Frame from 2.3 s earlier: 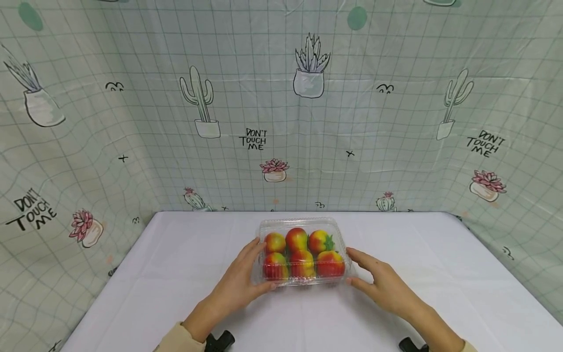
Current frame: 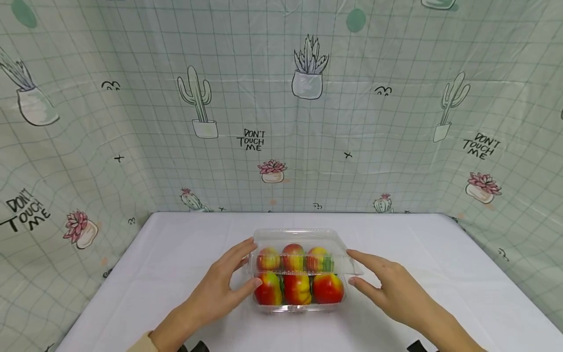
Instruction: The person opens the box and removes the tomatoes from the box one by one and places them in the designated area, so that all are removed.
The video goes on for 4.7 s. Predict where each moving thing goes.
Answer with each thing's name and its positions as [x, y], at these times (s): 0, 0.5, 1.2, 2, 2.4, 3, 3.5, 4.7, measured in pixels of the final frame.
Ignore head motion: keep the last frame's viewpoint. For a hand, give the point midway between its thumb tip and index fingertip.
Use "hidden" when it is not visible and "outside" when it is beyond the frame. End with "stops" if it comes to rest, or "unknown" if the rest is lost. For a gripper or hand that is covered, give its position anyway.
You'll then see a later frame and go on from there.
clear plastic clamshell box: [297, 272] [298, 270] [297, 264] [297, 261] [297, 259] [297, 261] [296, 268] [295, 276]
left hand: [263, 260] [258, 240] [254, 215] [254, 197] [255, 189] [256, 195] [256, 206] [261, 227]
right hand: [349, 264] [350, 240] [351, 214] [346, 198] [343, 190] [337, 193] [331, 205] [326, 225]

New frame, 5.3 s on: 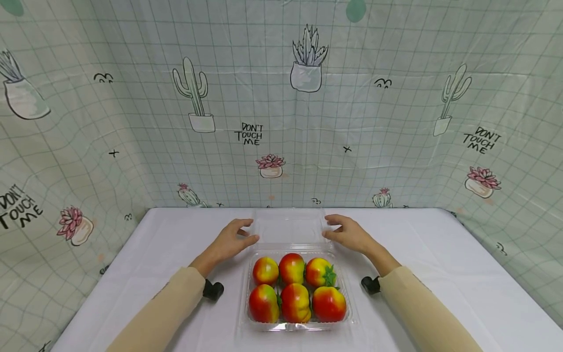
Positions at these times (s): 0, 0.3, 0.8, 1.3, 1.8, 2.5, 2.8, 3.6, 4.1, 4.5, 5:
red and yellow tomato: [320, 273] [320, 273] [320, 273] [320, 273] [320, 273] [320, 273] [325, 274] [324, 273] [323, 271] [325, 264] [318, 260]
left hand: [258, 227] [259, 230] [259, 234] [255, 245] [255, 262] [258, 288] stops
right hand: [325, 225] [327, 225] [332, 227] [329, 236] [328, 249] [317, 264] [315, 268] [315, 268] [315, 266] [318, 257] [312, 254]

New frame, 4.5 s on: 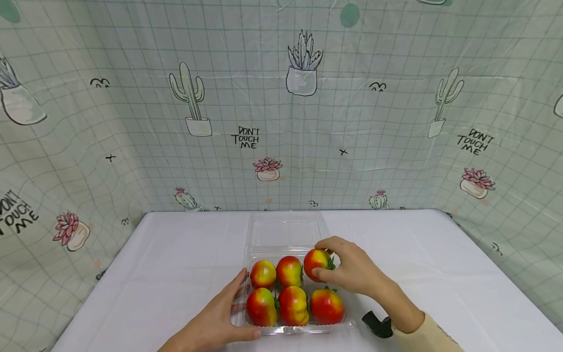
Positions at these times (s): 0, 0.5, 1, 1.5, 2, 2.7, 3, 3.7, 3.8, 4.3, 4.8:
red and yellow tomato: [318, 265] [310, 261] [310, 260] [319, 252] [333, 242] [348, 237] [353, 238] [353, 248] stops
right hand: [315, 259] [309, 256] [306, 260] [314, 251] [328, 239] [343, 233] [347, 235] [348, 244] stops

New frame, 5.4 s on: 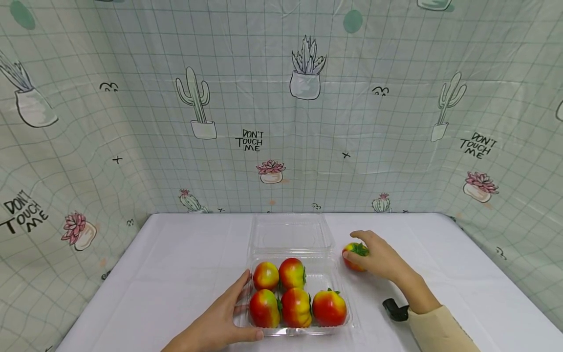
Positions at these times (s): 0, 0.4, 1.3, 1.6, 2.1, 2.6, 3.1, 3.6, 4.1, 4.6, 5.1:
red and yellow tomato: [329, 308] [329, 308] [329, 308] [329, 308] [329, 308] [329, 309] [329, 307] [329, 307] [330, 296] [329, 283] [334, 269]
right hand: [349, 243] [340, 242] [323, 275] [321, 283] [321, 293] [321, 296] [321, 299] [322, 295] [327, 287] [328, 278] [334, 264]

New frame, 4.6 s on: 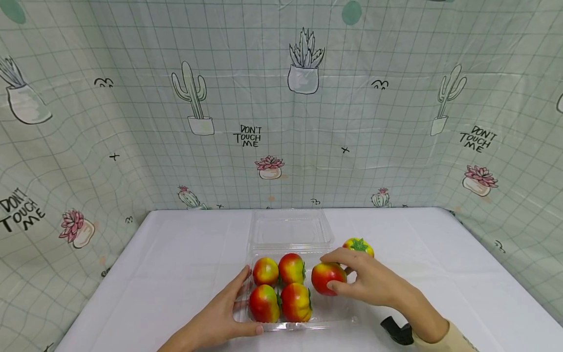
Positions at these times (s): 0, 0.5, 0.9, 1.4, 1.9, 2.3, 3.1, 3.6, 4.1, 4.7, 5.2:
red and yellow tomato: [328, 279] [333, 264] [337, 259] [340, 256] [339, 258] [339, 258] [339, 258] [340, 254] [344, 250] [354, 247] [371, 241]
right hand: [327, 273] [333, 260] [337, 257] [340, 255] [336, 259] [335, 261] [338, 260] [339, 257] [344, 251] [354, 247] [371, 243]

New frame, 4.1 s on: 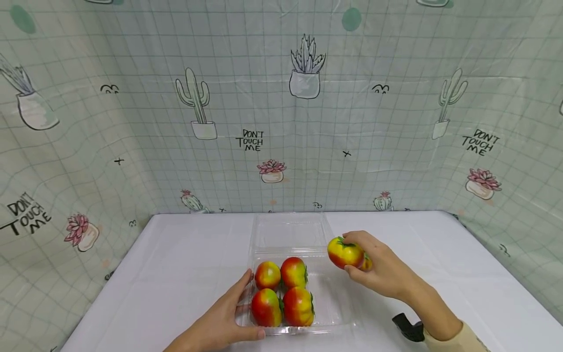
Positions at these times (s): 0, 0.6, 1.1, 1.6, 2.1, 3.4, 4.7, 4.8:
red and yellow tomato: [346, 253] [356, 250] [373, 244] [387, 241] [391, 246] [390, 254] stops
right hand: [346, 254] [356, 251] [373, 246] [386, 242] [388, 246] [386, 253] [374, 250] [369, 252]

